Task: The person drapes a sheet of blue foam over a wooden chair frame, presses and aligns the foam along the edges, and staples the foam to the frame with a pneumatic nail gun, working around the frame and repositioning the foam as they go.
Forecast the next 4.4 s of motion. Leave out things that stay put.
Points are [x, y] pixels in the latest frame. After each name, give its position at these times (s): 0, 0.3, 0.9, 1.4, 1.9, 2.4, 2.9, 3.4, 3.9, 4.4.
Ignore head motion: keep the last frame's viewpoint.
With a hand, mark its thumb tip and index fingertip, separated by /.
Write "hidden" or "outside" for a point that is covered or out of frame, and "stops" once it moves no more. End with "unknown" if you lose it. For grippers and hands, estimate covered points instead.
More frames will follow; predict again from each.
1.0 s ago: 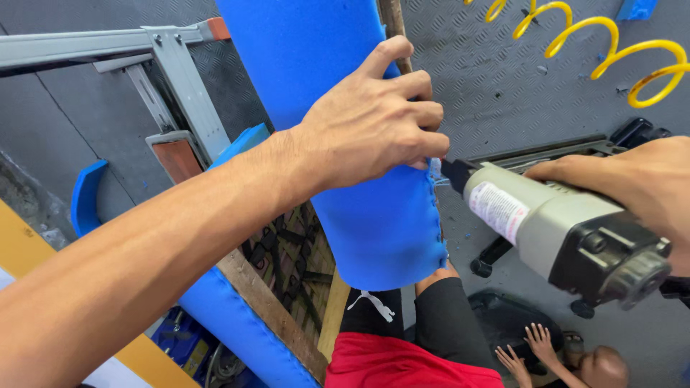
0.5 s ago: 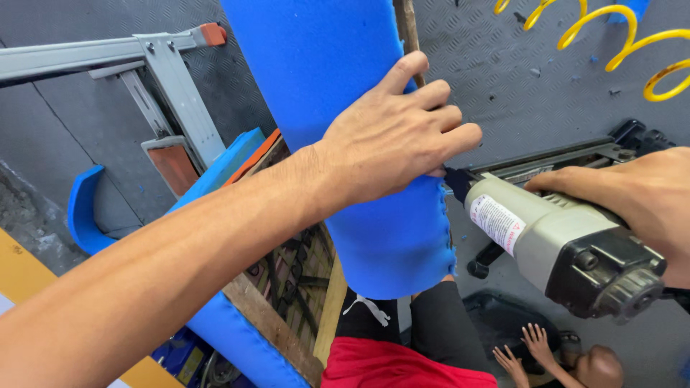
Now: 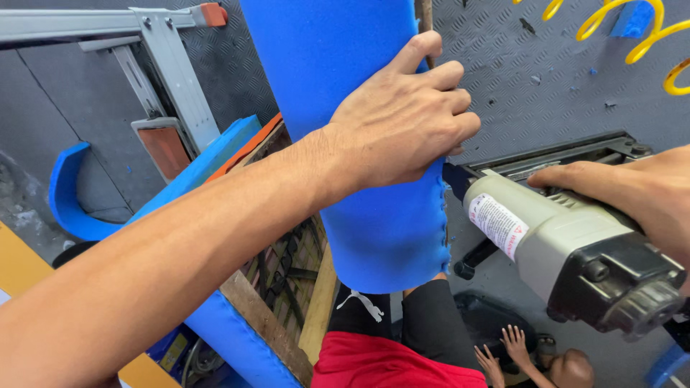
gray pneumatic nail gun: [561, 246] [559, 227] [529, 209] [514, 115] [438, 91] [463, 94] [579, 165] [589, 144] [617, 150] [587, 148]
blue foam sheet: [356, 119] [364, 119] [358, 113] [330, 107] [310, 122] [335, 113] [357, 108] [368, 115] stops
left hand: [439, 139]/[439, 134] [438, 141]/[451, 128] [456, 117]/[459, 111] [358, 95]/[369, 45] [359, 96]/[362, 81] [393, 89]/[390, 63] [394, 76]/[401, 65] [410, 67]/[425, 57] stops
right hand: [578, 263]/[529, 174] [596, 262]/[541, 163] [571, 251]/[544, 169] [492, 153]/[513, 81] [401, 122]/[402, 100] [420, 121]/[424, 110] [580, 203]/[550, 108] [639, 191]/[560, 89] [635, 177]/[556, 85] [625, 191]/[558, 89]

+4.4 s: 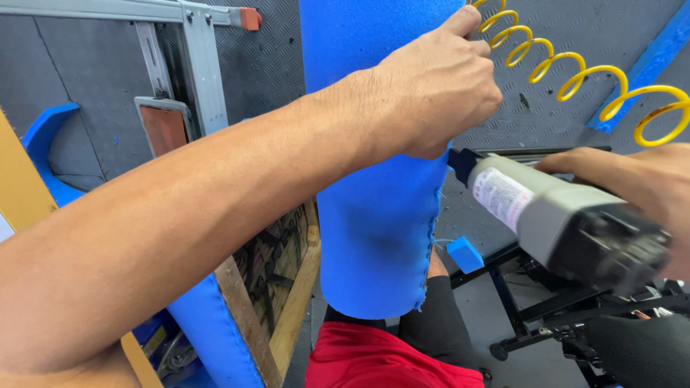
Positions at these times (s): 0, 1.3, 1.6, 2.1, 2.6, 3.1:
gray pneumatic nail gun: [553, 218] [537, 214] [534, 217] [508, 225] [485, 109] [471, 121]
blue foam sheet: [379, 149] [381, 150] [383, 150] [372, 145] [348, 143] [345, 145]
left hand: [424, 118]/[440, 115] [434, 122]/[446, 118] [433, 121]/[446, 119] [408, 139]/[432, 108] [385, 105]/[384, 98] [416, 115]/[419, 105]
right hand: [577, 260]/[540, 162] [563, 254]/[537, 169] [558, 254]/[535, 172] [540, 253]/[515, 164] [439, 138]/[452, 115] [413, 138]/[416, 125]

